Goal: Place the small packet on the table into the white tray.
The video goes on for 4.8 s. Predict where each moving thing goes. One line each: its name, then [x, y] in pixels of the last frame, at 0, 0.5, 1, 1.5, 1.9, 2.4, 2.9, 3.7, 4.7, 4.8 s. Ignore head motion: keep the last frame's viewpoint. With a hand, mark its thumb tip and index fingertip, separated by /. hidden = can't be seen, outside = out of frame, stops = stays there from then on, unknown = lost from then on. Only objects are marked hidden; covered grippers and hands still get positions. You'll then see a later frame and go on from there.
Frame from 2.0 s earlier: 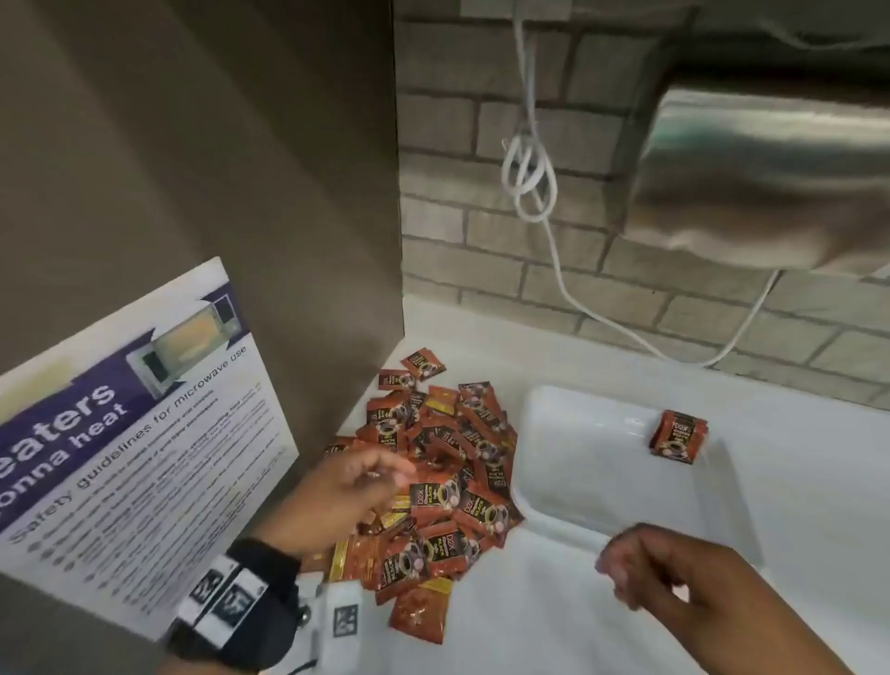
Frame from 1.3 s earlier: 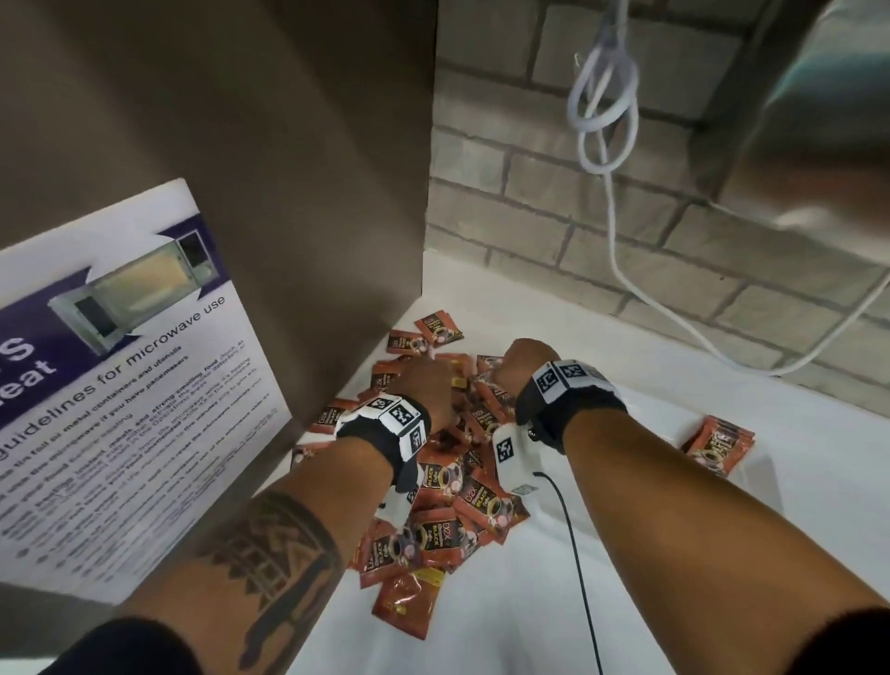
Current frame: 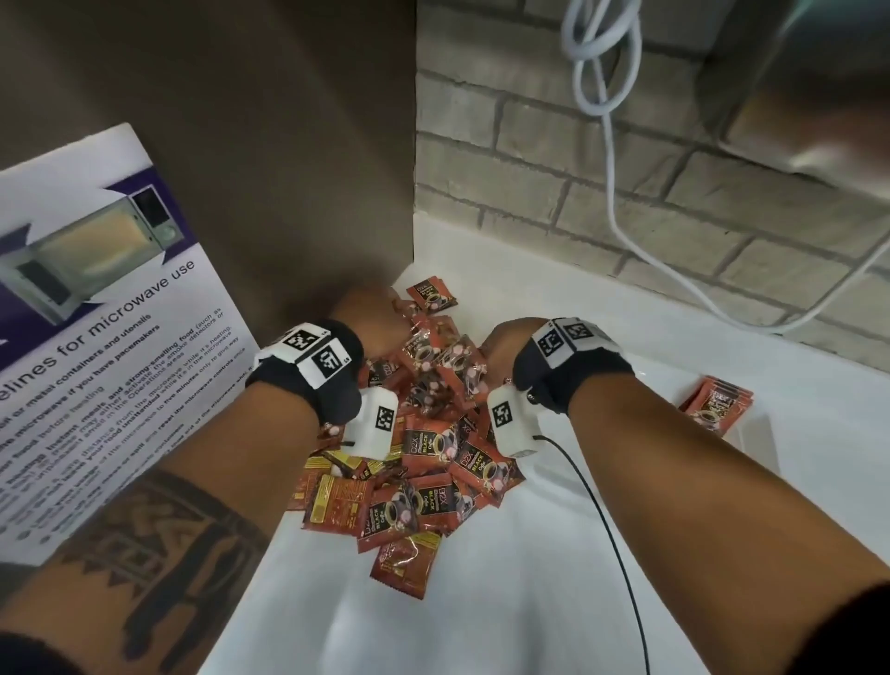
bunch of orange coffee packets: [464, 367] [436, 377] [437, 376] [597, 366] [616, 453] [583, 465] [583, 465] [583, 465] hidden hidden
bunch of orange coffee packets: [419, 348] [406, 375] [412, 373] [473, 354] [578, 431] [554, 437] hidden hidden hidden hidden
bunch of orange coffee packets: hidden hidden hidden hidden hidden hidden [399, 312] [417, 313] [396, 370] [398, 363]
bunch of orange coffee packets: hidden hidden hidden hidden hidden hidden [488, 363] [473, 370] [446, 356] [458, 347]
left hand: [396, 331]/[402, 325] [381, 379]/[378, 391] [382, 379]/[406, 363] [450, 351]/[472, 333] [562, 412]/[585, 413] [438, 351]/[445, 337] [427, 357]/[402, 329] [417, 339]/[415, 317] [379, 372]/[378, 364] [381, 368]/[379, 357]
right hand: [478, 383]/[495, 376] [432, 387]/[442, 358] [432, 381]/[442, 351] [597, 364]/[612, 370] [606, 435]/[600, 428] [581, 375]/[584, 377] [520, 394]/[513, 365] [474, 376]/[478, 347] [453, 366]/[466, 352] [460, 359]/[475, 348]

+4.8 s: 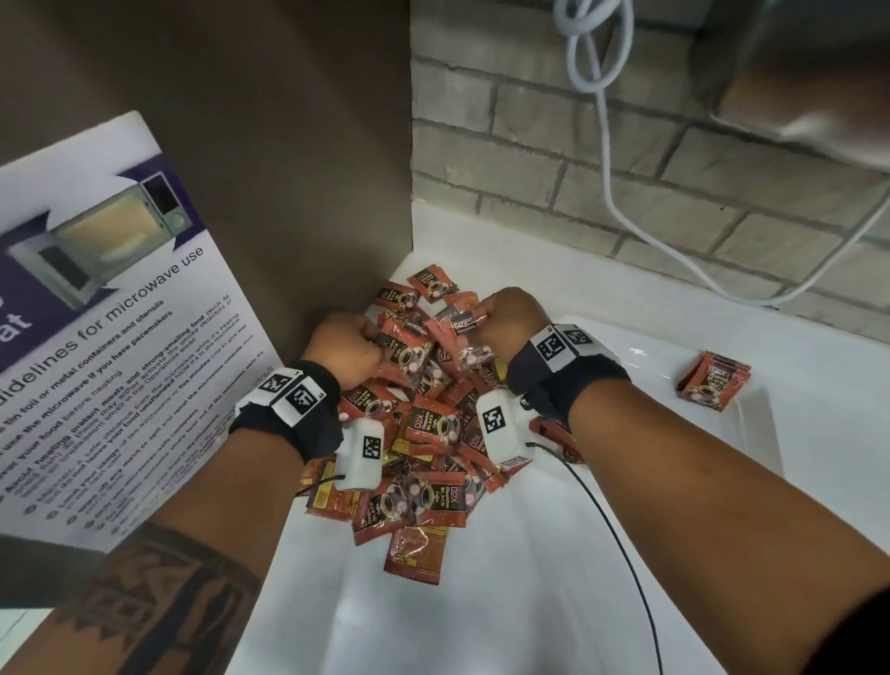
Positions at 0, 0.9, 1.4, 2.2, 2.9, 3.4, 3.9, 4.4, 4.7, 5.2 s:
bunch of orange coffee packets: [402, 348] [585, 374] [580, 388] hidden hidden hidden hidden hidden hidden hidden
bunch of orange coffee packets: [460, 331] [599, 433] [597, 443] hidden hidden hidden hidden hidden hidden hidden
bunch of orange coffee packets: [432, 283] [432, 283] [432, 283] [432, 283] [428, 281] [458, 265] [461, 321] [436, 334] [439, 362] [437, 357]
bunch of orange coffee packets: hidden [423, 328] [423, 328] [421, 320] [420, 324] [419, 326] [399, 298] [394, 367] stops
left hand: [385, 353]/[383, 343] [553, 375]/[562, 372] [557, 378]/[570, 343] [429, 329]/[411, 295] [421, 327]/[409, 326] [426, 359]/[411, 312] [401, 309]/[389, 289] [388, 390]/[387, 355] [393, 396]/[380, 350] [395, 392]/[392, 352]
right hand: [463, 342]/[477, 332] [595, 427]/[602, 409] [580, 415]/[596, 393] [505, 307]/[504, 318] [428, 288]/[449, 273] [458, 268]/[468, 263] [464, 339]/[473, 323] [447, 350]/[457, 337] [453, 385]/[450, 362] [452, 369]/[453, 360]

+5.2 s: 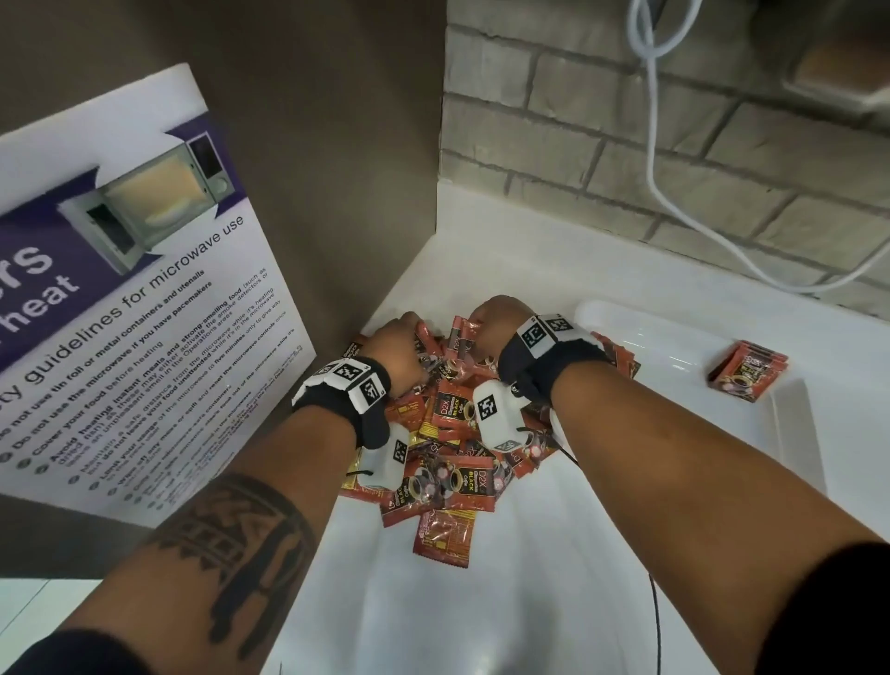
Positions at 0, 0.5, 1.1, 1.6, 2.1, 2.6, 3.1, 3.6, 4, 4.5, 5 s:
bunch of orange coffee packets: [463, 341] [599, 298] [635, 378] [627, 375] hidden hidden hidden hidden hidden hidden hidden
bunch of orange coffee packets: [428, 348] [442, 324] [619, 368] [616, 400] hidden hidden hidden hidden hidden hidden hidden
bunch of orange coffee packets: hidden hidden hidden hidden hidden hidden [441, 371] [435, 367] [432, 368] [451, 354] [446, 352]
bunch of orange coffee packets: hidden hidden hidden hidden hidden hidden [404, 373] [404, 382] [412, 384] [422, 385] [414, 381]
left hand: [421, 375]/[418, 335] [421, 328]/[419, 331] [582, 372]/[586, 353] [580, 420]/[595, 365] [430, 373]/[389, 340] [402, 395]/[385, 356] [411, 415]/[398, 339] [414, 415]/[398, 358] [421, 410]/[408, 361] stops
right hand: [478, 354]/[479, 344] [601, 312]/[600, 303] [612, 404]/[603, 381] [651, 401]/[632, 394] [627, 356]/[614, 350] [471, 411]/[469, 378] [469, 414]/[461, 377] [447, 382]/[436, 337] [443, 382]/[444, 341] [472, 384]/[476, 370] [467, 367]/[471, 363]

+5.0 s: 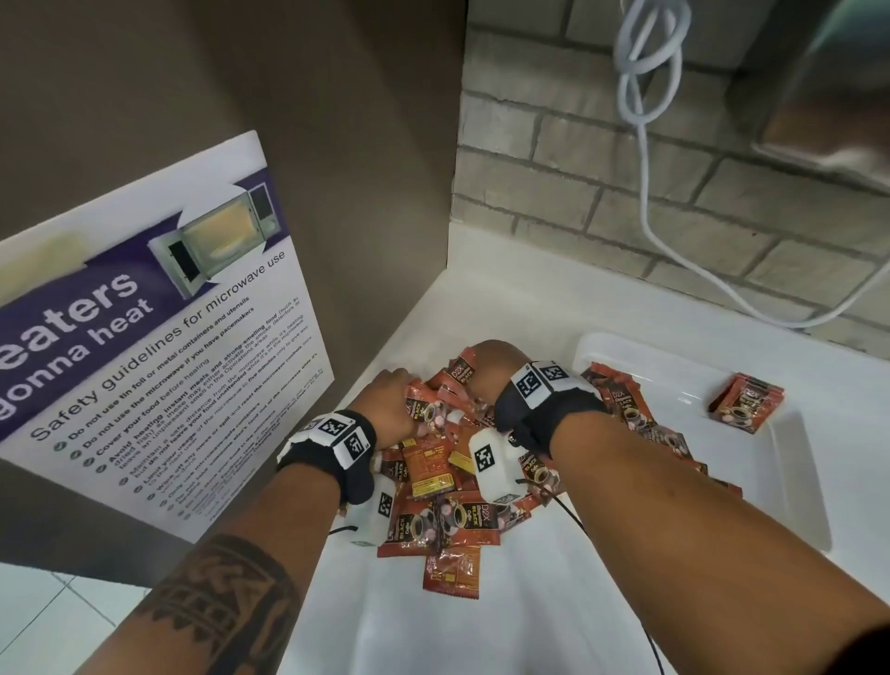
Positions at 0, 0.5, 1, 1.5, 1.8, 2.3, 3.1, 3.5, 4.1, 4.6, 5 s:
bunch of orange coffee packets: [456, 379] [632, 356] [621, 394] hidden hidden hidden hidden hidden hidden hidden hidden
bunch of orange coffee packets: [424, 406] [429, 396] [448, 373] [617, 333] [629, 388] [601, 377] hidden hidden hidden hidden hidden
bunch of orange coffee packets: hidden [526, 382] [526, 382] hidden hidden hidden [541, 396] [539, 383] [543, 370] [442, 358] [434, 374]
left hand: [427, 430]/[414, 385] [414, 415]/[413, 395] [437, 384]/[438, 370] [616, 350]/[623, 338] [617, 396]/[604, 384] [585, 376]/[584, 353] [546, 434]/[538, 370] [536, 403]/[530, 356] [541, 388]/[537, 377] [442, 367]/[438, 354] [433, 388]/[431, 372]
right hand: [475, 393]/[479, 390] [628, 371]/[632, 359] [638, 400]/[641, 396] [660, 407]/[643, 400] [662, 411]/[649, 405] [658, 417]/[642, 399] [586, 428]/[576, 412] [580, 445]/[569, 436] [581, 432]/[569, 432] [519, 404]/[508, 392] [514, 432]/[478, 384]

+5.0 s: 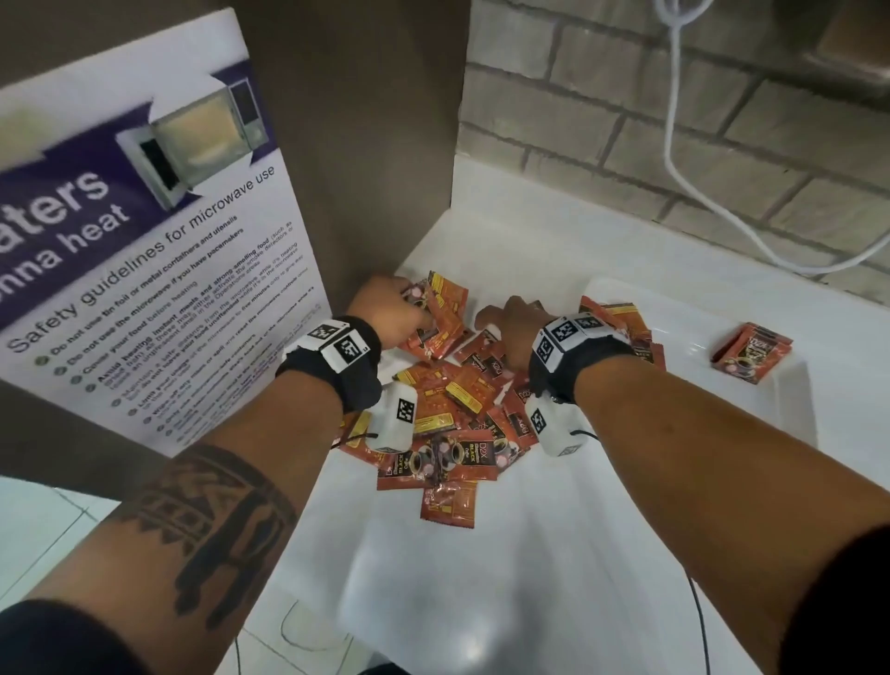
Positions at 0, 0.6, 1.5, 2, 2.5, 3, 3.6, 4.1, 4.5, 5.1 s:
bunch of orange coffee packets: [435, 315] [451, 297] [638, 377] hidden hidden hidden hidden hidden hidden hidden
bunch of orange coffee packets: [481, 353] [491, 343] [690, 415] hidden hidden hidden hidden hidden hidden hidden
bunch of orange coffee packets: hidden hidden [542, 324] [540, 322] [532, 311] [453, 337] [451, 320] [424, 354] [436, 357] [603, 324]
bunch of orange coffee packets: hidden hidden hidden [549, 414] [530, 418] [526, 408] [467, 392] [480, 367] [648, 346] [636, 384]
left hand: [434, 328]/[431, 312] [448, 303]/[443, 298] [622, 397]/[622, 354] [526, 321]/[519, 290] [526, 331]/[511, 305] [444, 342]/[431, 297] [447, 345]/[426, 318] [406, 370]/[395, 364] [412, 374]/[406, 370] [586, 336]/[574, 324]
right hand: [514, 376]/[479, 328] [505, 349]/[508, 330] [679, 420]/[692, 413] [605, 375]/[595, 354] [552, 421]/[513, 383] [542, 396]/[529, 382] [466, 420]/[464, 392] [484, 387]/[484, 352] [620, 366]/[634, 349] [634, 401]/[648, 362]

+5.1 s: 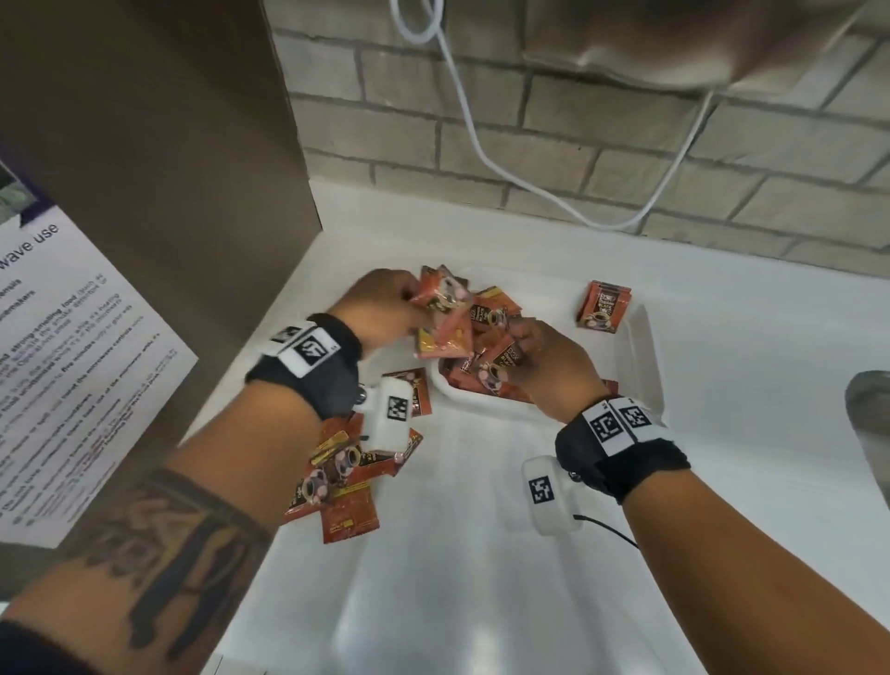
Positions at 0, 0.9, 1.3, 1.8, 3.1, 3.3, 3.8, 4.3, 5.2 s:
bunch of orange coffee packets: [444, 309] [480, 335] hidden hidden hidden hidden hidden hidden hidden
bunch of orange coffee packets: hidden hidden [359, 399] [352, 394] [312, 432] [319, 430] [314, 396] [547, 333] [496, 346]
bunch of orange coffee packets: hidden hidden [371, 444] [371, 444] [357, 469] [353, 459] [436, 369] [585, 374] [533, 381]
left hand: [436, 322]/[424, 314] [466, 346]/[450, 318] [373, 421]/[351, 349] [353, 428]/[342, 376] [287, 461]/[301, 407] [295, 448]/[295, 429] [292, 389]/[297, 376] [532, 339]/[525, 320] [449, 321]/[459, 314]
right hand: [501, 371]/[509, 334] [508, 366]/[521, 328] [463, 366]/[456, 341] [355, 468]/[390, 393] [360, 485]/[341, 443] [363, 467]/[343, 432] [435, 380]/[436, 342] [571, 393]/[569, 356] [589, 360]/[578, 334]

